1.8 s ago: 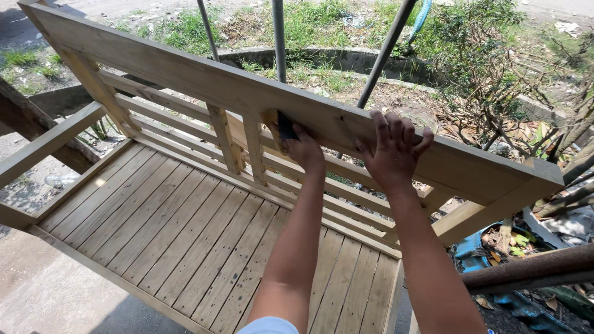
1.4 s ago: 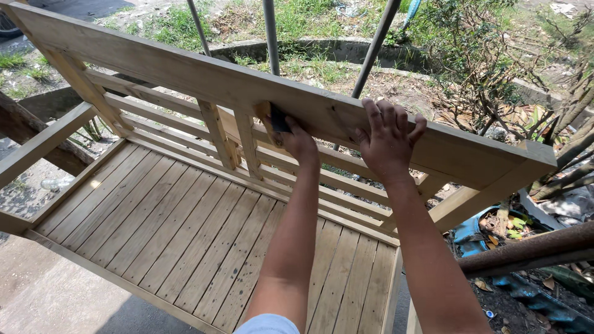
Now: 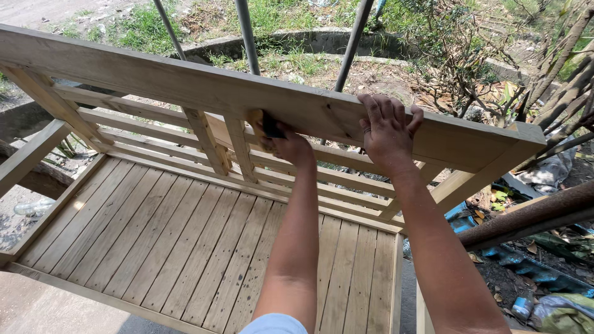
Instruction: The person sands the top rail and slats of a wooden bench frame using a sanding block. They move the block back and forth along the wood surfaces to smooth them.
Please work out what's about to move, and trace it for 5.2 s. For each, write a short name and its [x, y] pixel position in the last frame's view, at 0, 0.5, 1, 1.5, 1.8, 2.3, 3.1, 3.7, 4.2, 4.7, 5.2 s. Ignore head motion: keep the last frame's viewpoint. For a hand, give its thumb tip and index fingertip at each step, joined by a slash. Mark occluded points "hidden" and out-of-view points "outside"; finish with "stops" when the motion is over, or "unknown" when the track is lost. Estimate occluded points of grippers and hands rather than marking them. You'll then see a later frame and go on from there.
folded yellow and black sandpaper: [265, 126] [253, 115] [232, 108] [210, 110] [223, 113] [205, 114] [216, 119] [217, 117] [215, 118] [209, 111] [207, 111]
left hand: [278, 114]/[272, 110] [261, 104]/[251, 104] [241, 99]/[237, 101] [221, 97]/[239, 99] [227, 102]/[225, 106] [211, 104]/[218, 106] [210, 103]/[204, 107] [222, 108]/[214, 113] [224, 113]/[227, 112] [215, 104]/[212, 100] [215, 103]/[210, 101]
right hand: [364, 122]/[361, 99] [359, 116]/[358, 93] [354, 113]/[355, 92] [336, 106]/[351, 86] [297, 102]/[311, 80] [293, 106]/[309, 79] [292, 116]/[309, 84] [294, 119]/[310, 86] [292, 121]/[307, 87] stops

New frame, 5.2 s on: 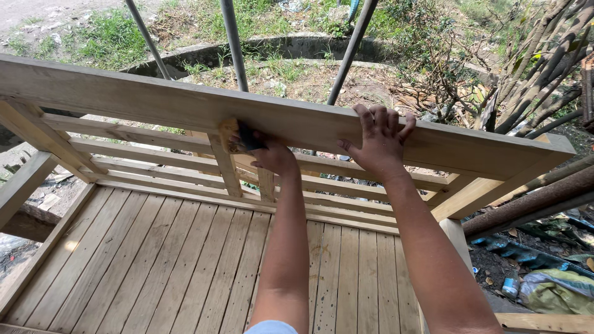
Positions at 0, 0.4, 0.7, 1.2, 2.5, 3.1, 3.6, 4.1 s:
folded yellow and black sandpaper: [240, 136] [197, 124] [238, 130] [197, 127] [255, 129] [247, 126] [210, 121] [226, 132]
left hand: [252, 127]/[240, 124] [216, 115]/[207, 111] [254, 124]/[232, 117] [209, 118]/[201, 118] [262, 126]/[241, 117] [261, 123]/[239, 114] [234, 116]/[215, 113] [243, 120]/[231, 118]

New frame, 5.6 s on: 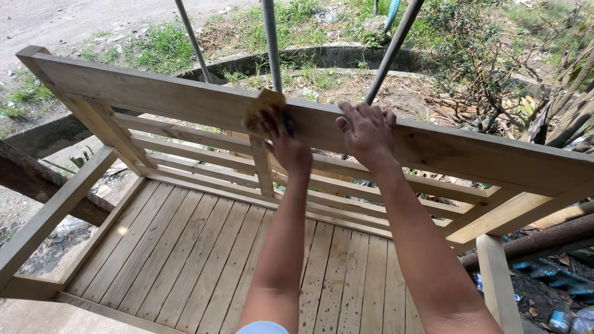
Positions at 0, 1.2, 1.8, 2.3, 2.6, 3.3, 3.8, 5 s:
folded yellow and black sandpaper: [267, 111] [286, 107] [308, 117] [295, 105] [308, 104] [222, 77] [228, 78] [255, 78]
left hand: [288, 116]/[268, 99] [309, 115]/[295, 98] [327, 132]/[318, 113] [311, 121]/[305, 102] [320, 113]/[308, 92] [243, 90]/[238, 72] [246, 77]/[241, 72] [264, 79]/[262, 73]
right hand: [338, 121]/[342, 106] [344, 137]/[342, 101] [357, 143]/[342, 102] [358, 143]/[342, 103] [349, 139]/[342, 103] [357, 145]/[342, 101] [352, 138]/[342, 99] [352, 141]/[340, 101]

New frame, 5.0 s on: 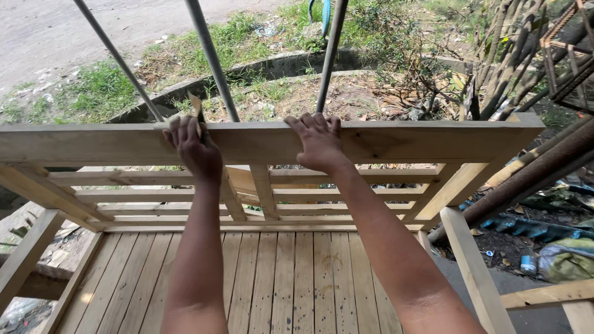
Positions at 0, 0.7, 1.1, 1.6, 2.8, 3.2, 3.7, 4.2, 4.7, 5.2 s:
folded yellow and black sandpaper: [192, 116] [217, 204] [267, 207] [268, 206] [274, 196] [273, 196] [268, 204] [268, 204] [269, 202] [270, 190]
left hand: [202, 116]/[198, 109] [227, 196]/[213, 180] [267, 193]/[254, 184] [271, 192]/[275, 190] [281, 193]/[267, 179] [277, 196]/[265, 184] [263, 190]/[275, 183] [263, 184]/[274, 181] [277, 193]/[278, 193] [277, 197]/[274, 179]
right hand: [309, 159]/[288, 121] [308, 200]/[299, 179] [300, 213]/[295, 174] [310, 213]/[296, 178] [314, 212]/[296, 179] [315, 212]/[297, 180] [317, 210]/[297, 181] stops

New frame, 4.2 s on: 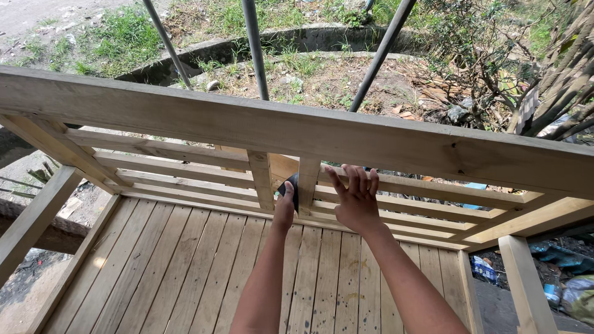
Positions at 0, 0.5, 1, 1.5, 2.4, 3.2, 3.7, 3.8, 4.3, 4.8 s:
folded yellow and black sandpaper: [290, 188] [289, 186] [294, 173] [297, 175] [291, 184] [293, 180] [295, 201] [295, 199] [298, 187] [304, 173]
left hand: [287, 165]/[300, 163] [301, 178]/[301, 177] [300, 183]/[300, 161] [298, 190]/[300, 164] [295, 195]/[303, 170] [296, 191]/[306, 170] [299, 201]/[306, 179] [300, 199]/[306, 179] [307, 193]/[307, 177] [308, 187]/[299, 162]

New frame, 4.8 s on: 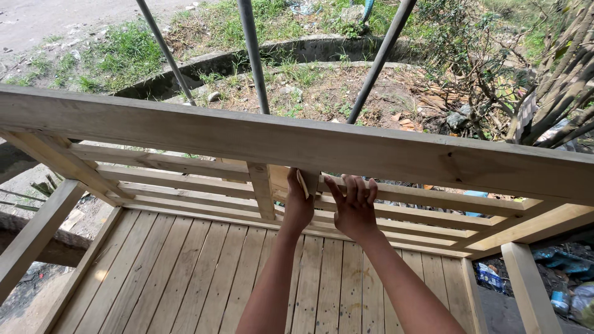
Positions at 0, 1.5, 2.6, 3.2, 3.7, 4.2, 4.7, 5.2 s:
folded yellow and black sandpaper: [303, 183] [294, 215] [305, 198] [302, 199] [309, 175] [313, 192] [303, 206] [301, 193]
left hand: [307, 197]/[297, 172] [297, 201]/[303, 195] [312, 206]/[299, 174] [316, 207]/[286, 180] [326, 188]/[300, 171] [330, 198]/[308, 172] [325, 209]/[299, 179] [320, 202]/[296, 182]
right hand: [345, 205]/[328, 177] [346, 205]/[328, 179] [342, 218]/[329, 177] [355, 216]/[338, 177] [349, 203]/[332, 174] [362, 200]/[331, 176] [359, 203]/[328, 177] [352, 210]/[328, 181]

